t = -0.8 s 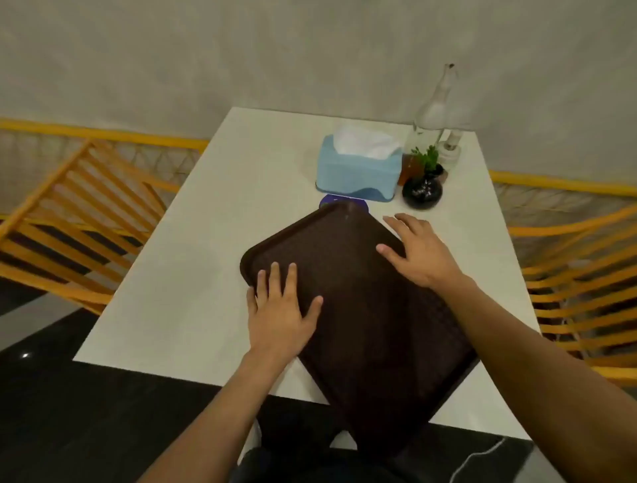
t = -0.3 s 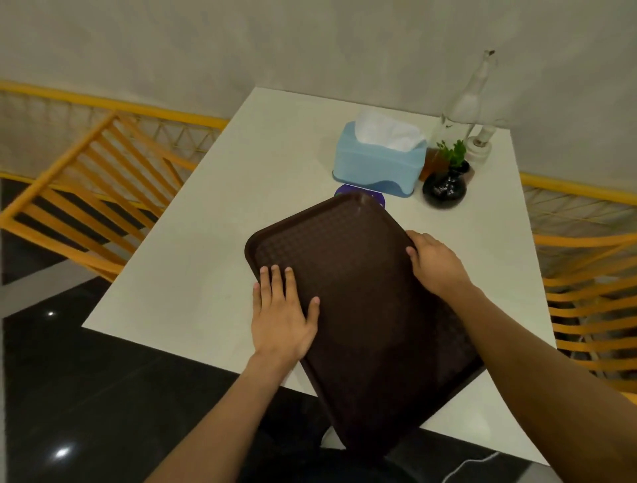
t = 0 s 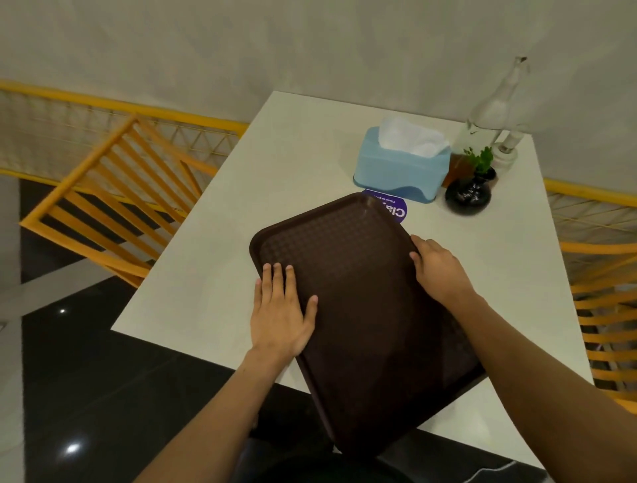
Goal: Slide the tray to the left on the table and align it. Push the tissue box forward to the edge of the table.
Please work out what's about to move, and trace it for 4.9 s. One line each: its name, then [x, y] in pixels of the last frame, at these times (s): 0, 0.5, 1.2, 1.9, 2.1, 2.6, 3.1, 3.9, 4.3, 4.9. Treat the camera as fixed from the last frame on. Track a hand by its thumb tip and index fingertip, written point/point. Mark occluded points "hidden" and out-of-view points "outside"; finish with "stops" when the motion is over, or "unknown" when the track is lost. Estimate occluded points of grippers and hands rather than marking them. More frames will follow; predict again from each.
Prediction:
dark brown plastic tray: [363, 309] [301, 281] [261, 263] [267, 238] [266, 231] [275, 216] [267, 229] [262, 233] [254, 230] [257, 216]
left hand: [313, 291]/[287, 263] [244, 248]/[240, 228] [190, 248]/[187, 224] [200, 220]/[201, 200] [201, 210]/[202, 192] [215, 198]/[214, 175] [205, 211]/[203, 187] [203, 214]/[202, 189] [239, 189]/[236, 162] [380, 171]/[352, 136]
right hand: [413, 253]/[414, 238] [363, 247]/[373, 234] [323, 264]/[337, 247] [325, 240]/[340, 225] [324, 232]/[339, 218] [333, 219]/[348, 207] [327, 231]/[343, 218] [319, 231]/[337, 218] [340, 217]/[365, 204] [418, 170]/[449, 150]

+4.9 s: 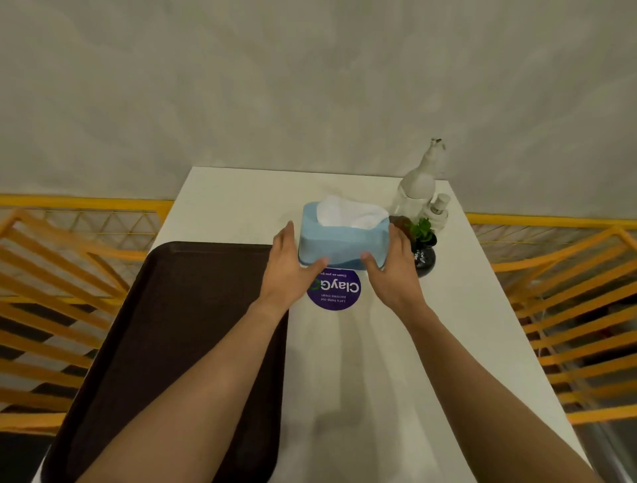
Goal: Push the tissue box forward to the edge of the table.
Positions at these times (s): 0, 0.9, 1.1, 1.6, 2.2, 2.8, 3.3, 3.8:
light blue tissue box: [344, 235] [338, 228] [333, 220] [285, 209] [226, 207] [223, 183] [225, 172] [228, 170]
left hand: [328, 258]/[290, 222] [322, 233]/[297, 211] [315, 222]/[297, 204] [262, 210]/[243, 193] [190, 210]/[178, 195] [189, 181]/[180, 170] [191, 190]/[180, 162] [192, 186]/[186, 171]
right hand: [366, 251]/[390, 224] [367, 242]/[388, 226] [361, 233]/[378, 218] [306, 216]/[318, 205] [236, 212]/[255, 199] [232, 183]/[250, 172] [234, 171]/[249, 160] [236, 175]/[250, 162]

